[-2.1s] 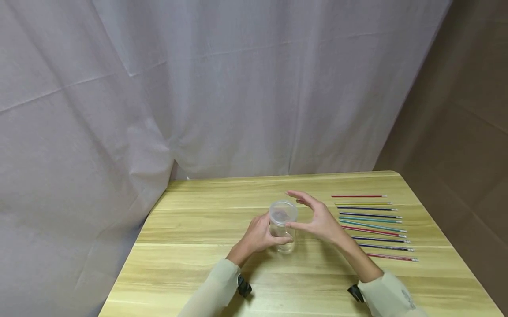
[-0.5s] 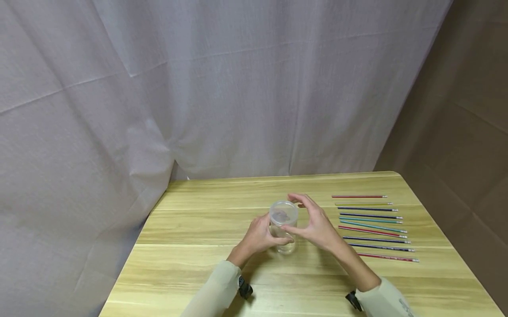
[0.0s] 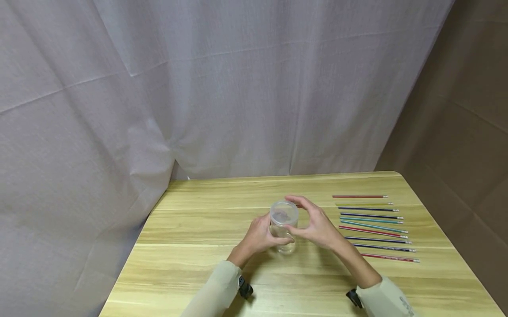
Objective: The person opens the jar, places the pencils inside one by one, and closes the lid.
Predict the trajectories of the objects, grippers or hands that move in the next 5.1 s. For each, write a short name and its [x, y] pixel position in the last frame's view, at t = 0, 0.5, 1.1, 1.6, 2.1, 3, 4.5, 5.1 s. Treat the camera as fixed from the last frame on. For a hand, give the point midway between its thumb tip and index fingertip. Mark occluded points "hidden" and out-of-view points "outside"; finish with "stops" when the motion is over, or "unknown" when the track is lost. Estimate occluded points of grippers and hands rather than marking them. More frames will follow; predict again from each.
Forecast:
clear round jar lid: [284, 212] [284, 212] [284, 212] [284, 212] [285, 213] [284, 213] [285, 212] [299, 205]
right hand: [294, 212] [295, 209] [293, 211] [294, 210] [294, 211] [292, 211] [292, 211] [308, 204]

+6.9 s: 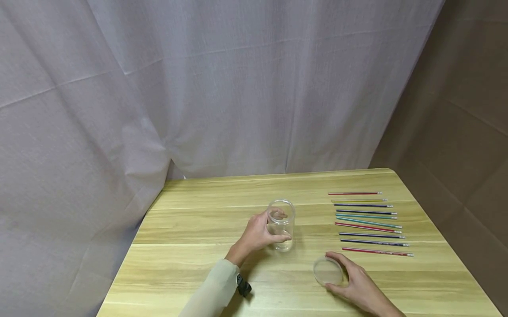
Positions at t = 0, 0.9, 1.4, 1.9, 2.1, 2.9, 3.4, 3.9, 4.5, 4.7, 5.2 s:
red pencil: [378, 252] [378, 252] [378, 252] [378, 252] [366, 250] [363, 251] [361, 252] [359, 252] [359, 249] [360, 248] [357, 245]
right hand: [332, 268] [341, 252] [355, 243] [353, 247] [352, 247] [351, 247] [350, 246] [350, 247] [349, 242] [350, 241] [349, 237]

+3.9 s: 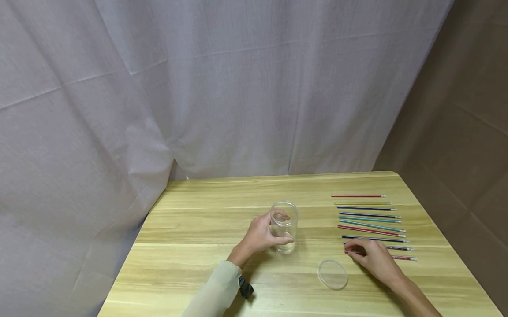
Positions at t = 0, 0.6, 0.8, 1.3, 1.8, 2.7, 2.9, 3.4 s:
red pencil: [364, 254] [365, 252] [365, 251] [363, 247] [355, 238] [345, 239] [344, 235] [341, 227]
right hand: [353, 250] [353, 245] [354, 244] [353, 240] [354, 232] [357, 225] [359, 222] [364, 214]

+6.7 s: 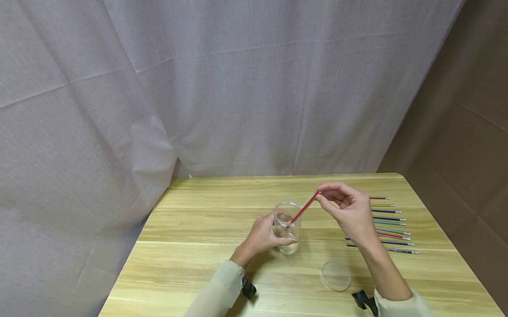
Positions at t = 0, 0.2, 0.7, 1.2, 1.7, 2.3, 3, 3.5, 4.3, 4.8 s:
red pencil: [304, 209] [302, 211] [296, 218] [294, 221] [292, 223] [293, 225] [292, 225] [291, 225] [292, 225] [296, 228]
right hand: [326, 194] [323, 196] [316, 202] [312, 205] [309, 207] [307, 210] stops

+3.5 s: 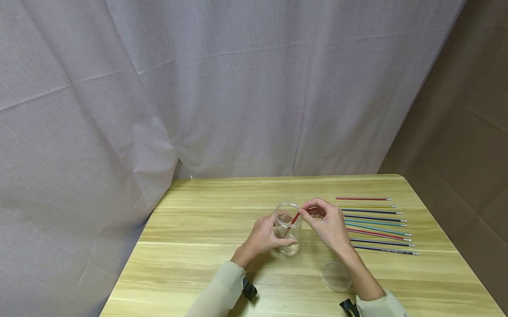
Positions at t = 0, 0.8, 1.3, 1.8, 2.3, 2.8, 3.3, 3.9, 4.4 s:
right hand: [308, 209] [309, 213] [309, 212] [310, 211] [327, 206] [354, 212] [361, 223] [363, 234] [362, 239]

